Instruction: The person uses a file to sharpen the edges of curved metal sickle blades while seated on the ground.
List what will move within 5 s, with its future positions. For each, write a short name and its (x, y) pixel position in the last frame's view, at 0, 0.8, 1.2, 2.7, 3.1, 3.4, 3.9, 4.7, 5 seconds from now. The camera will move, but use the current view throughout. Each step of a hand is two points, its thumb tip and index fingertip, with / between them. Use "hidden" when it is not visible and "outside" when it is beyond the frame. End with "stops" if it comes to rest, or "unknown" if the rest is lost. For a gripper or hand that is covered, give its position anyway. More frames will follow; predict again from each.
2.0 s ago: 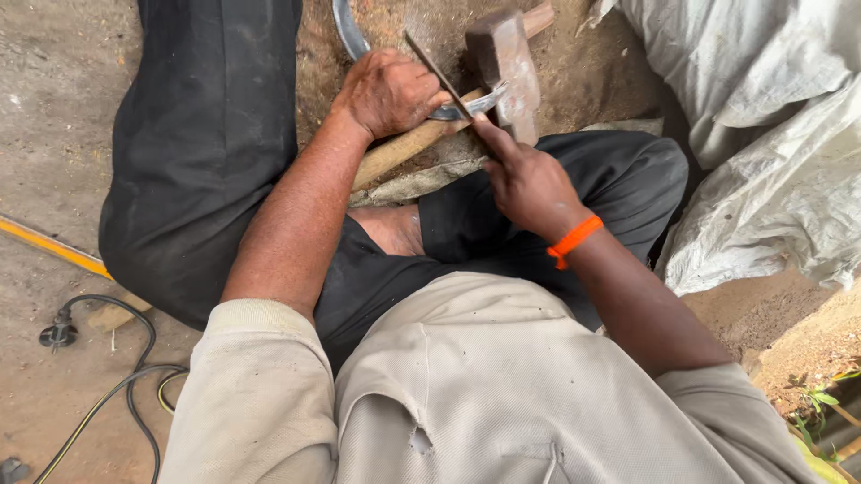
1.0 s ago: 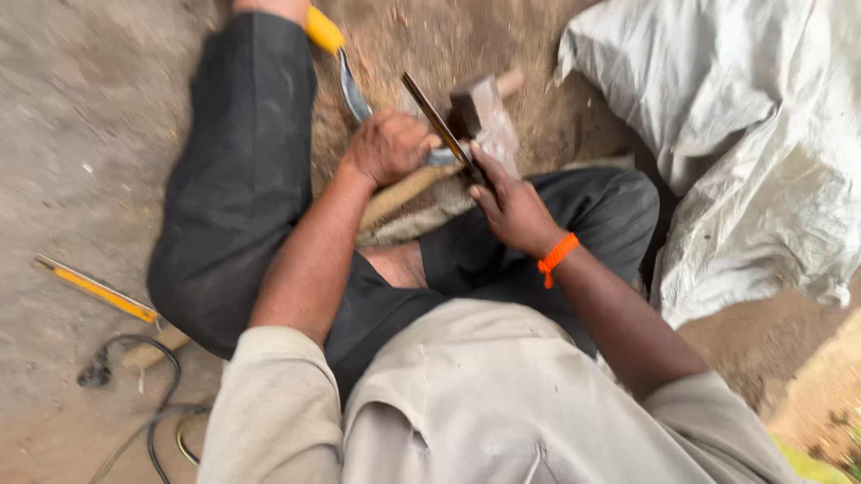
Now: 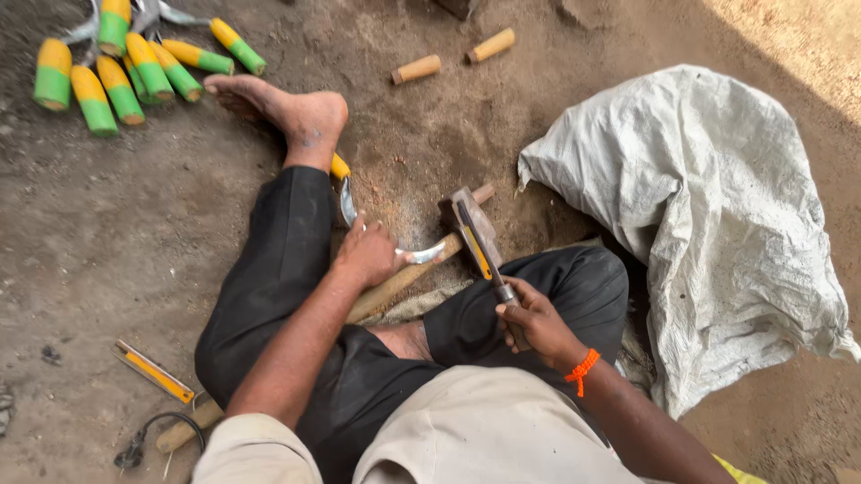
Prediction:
metal file with yellow strip and dark handle: (488, 263) (470, 289) (425, 260) (453, 276) (448, 278) (452, 288) (456, 287) (455, 293) (434, 260)
curved sickle with yellow handle: (351, 219) (359, 237) (361, 238) (358, 236) (356, 240) stops
left hand: (411, 256)/(391, 243) (421, 267)/(404, 265) (424, 266)/(409, 268) (420, 262)/(403, 263) (420, 262)/(401, 265) stops
right hand: (500, 307)/(495, 280) (505, 335)/(486, 288) (462, 299)/(445, 260) (486, 319)/(470, 280) (478, 316)/(462, 278) (485, 328)/(467, 286) (489, 331)/(470, 288) (485, 335)/(467, 293) (458, 306)/(446, 265)

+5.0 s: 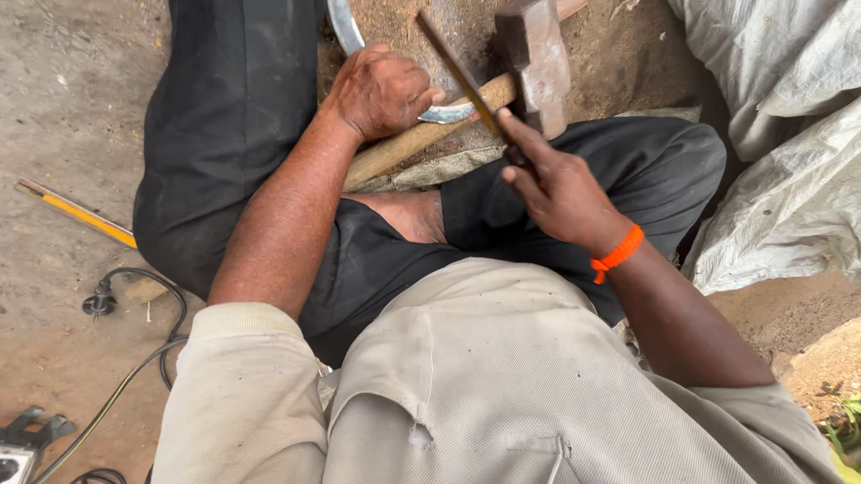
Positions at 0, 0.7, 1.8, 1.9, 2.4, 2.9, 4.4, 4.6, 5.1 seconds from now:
metal file with yellow strip and dark handle: (479, 104) (489, 148) (469, 137) (489, 151) (443, 116) (435, 104) (455, 131) (463, 139) (529, 73)
curved sickle with yellow handle: (352, 44) (354, 44) (346, 45) (358, 47) (342, 52) (348, 53) (350, 51) (344, 40) (326, 44)
left hand: (438, 96)/(414, 96) (442, 101)/(417, 97) (433, 99)/(408, 97) (435, 99)/(410, 97) (432, 104)/(406, 102) (429, 108)/(406, 103) (433, 104)/(411, 100) (431, 99)/(405, 95) (409, 92)/(396, 79)
right hand: (499, 178)/(495, 115) (520, 209)/(513, 150) (500, 200)/(492, 139) (511, 209)/(501, 148) (483, 187)/(475, 130) (471, 179)/(465, 121) (483, 200)/(477, 140) (492, 205)/(488, 143) (518, 144)/(536, 83)

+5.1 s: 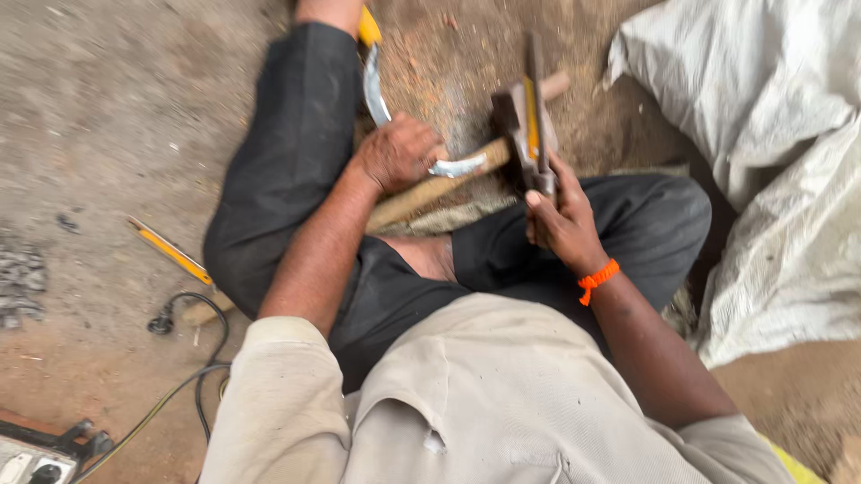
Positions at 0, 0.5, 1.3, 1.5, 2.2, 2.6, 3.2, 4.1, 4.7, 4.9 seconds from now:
metal file with yellow strip and dark handle: (540, 141) (512, 130) (505, 128) (511, 124) (550, 125) (547, 129) (527, 133) (509, 146) stops
curved sickle with yellow handle: (379, 116) (388, 118) (384, 104) (380, 101) (315, 237) stops
left hand: (441, 153)/(432, 143) (301, 126)/(281, 100) (402, 104)/(402, 92) (405, 104)/(404, 93) outside unknown
right hand: (530, 196)/(546, 149) (514, 186)/(518, 147) (508, 177)/(512, 139) (513, 172)/(519, 133) (550, 164)/(544, 139) (549, 169)/(545, 139) (534, 171)/(527, 144) (522, 186)/(513, 156) stops

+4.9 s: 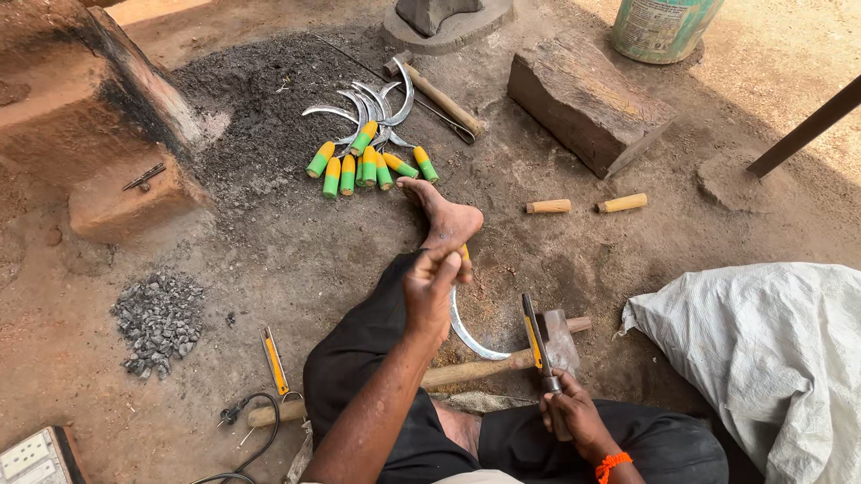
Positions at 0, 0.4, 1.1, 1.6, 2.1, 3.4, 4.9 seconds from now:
metal file with yellow strip and dark handle: (541, 359) (541, 361) (544, 359) (536, 336) (571, 328) (524, 377) (519, 371)
left hand: (456, 257)/(458, 250) (445, 311)/(449, 307) (429, 298)/(461, 302) (572, 423)/(563, 364) (455, 309)/(429, 289) (463, 338)/(462, 328) (416, 267)/(400, 246)
right hand: (549, 395)/(543, 369) (549, 394)/(543, 368) (552, 390)/(547, 366) (549, 395)/(545, 369) (558, 348)/(562, 335) (526, 402)/(523, 391) (526, 396)/(520, 386)

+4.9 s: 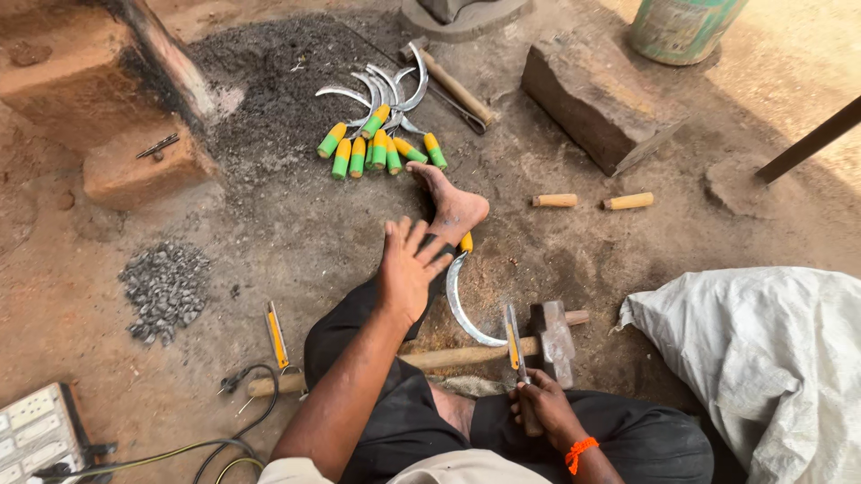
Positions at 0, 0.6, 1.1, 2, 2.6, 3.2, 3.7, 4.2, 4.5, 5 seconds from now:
left hand: (428, 246)/(413, 225) (316, 246)/(399, 105) (486, 316)/(459, 297) (281, 245)/(339, 26) (478, 372)/(471, 323) (446, 175)/(319, 59) (499, 303)/(476, 251) (428, 65)/(338, 9) (443, 163)/(380, 120) (521, 375)/(510, 372)
right hand: (523, 384)/(517, 375) (524, 385)/(520, 374) (522, 389)/(518, 381) (524, 392)/(519, 382) (514, 361)/(517, 375) (518, 378)/(517, 381) (524, 375)/(523, 377) (523, 381)/(523, 385) stops

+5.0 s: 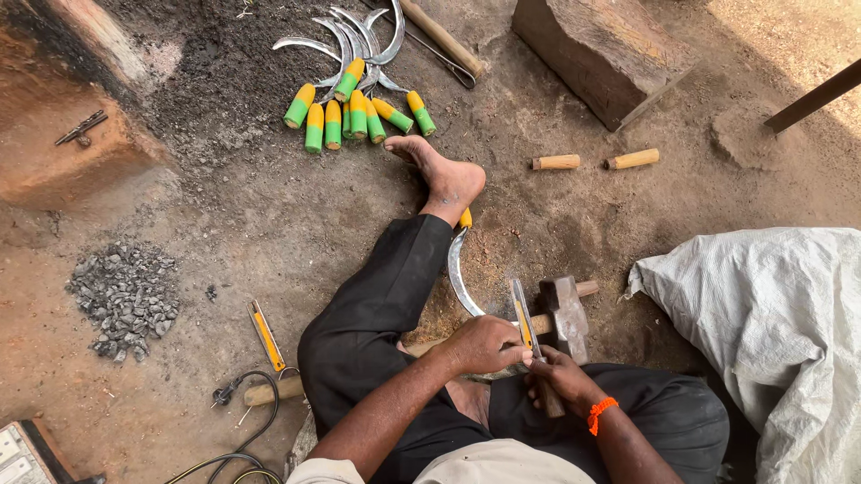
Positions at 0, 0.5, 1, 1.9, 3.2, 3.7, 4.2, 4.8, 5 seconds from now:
metal file with yellow strip and dark handle: (529, 339) (558, 372) (539, 369) (547, 361) (527, 348) (530, 346) (540, 347) (564, 347) (549, 362)
curved sickle with yellow handle: (456, 281) (470, 295) (458, 280) (452, 291) stops
left hand: (525, 353)/(512, 349) (495, 337)/(488, 335) (502, 326)/(487, 323) (521, 274)/(508, 253) (391, 0)/outside unknown
right hand: (527, 359)/(524, 356) (564, 428)/(561, 394) (548, 419)/(550, 380) (554, 417)/(555, 377) (535, 379)/(532, 353) (539, 388)/(536, 359) (552, 384)/(546, 357) (577, 415)/(578, 376) (566, 405)/(576, 363)

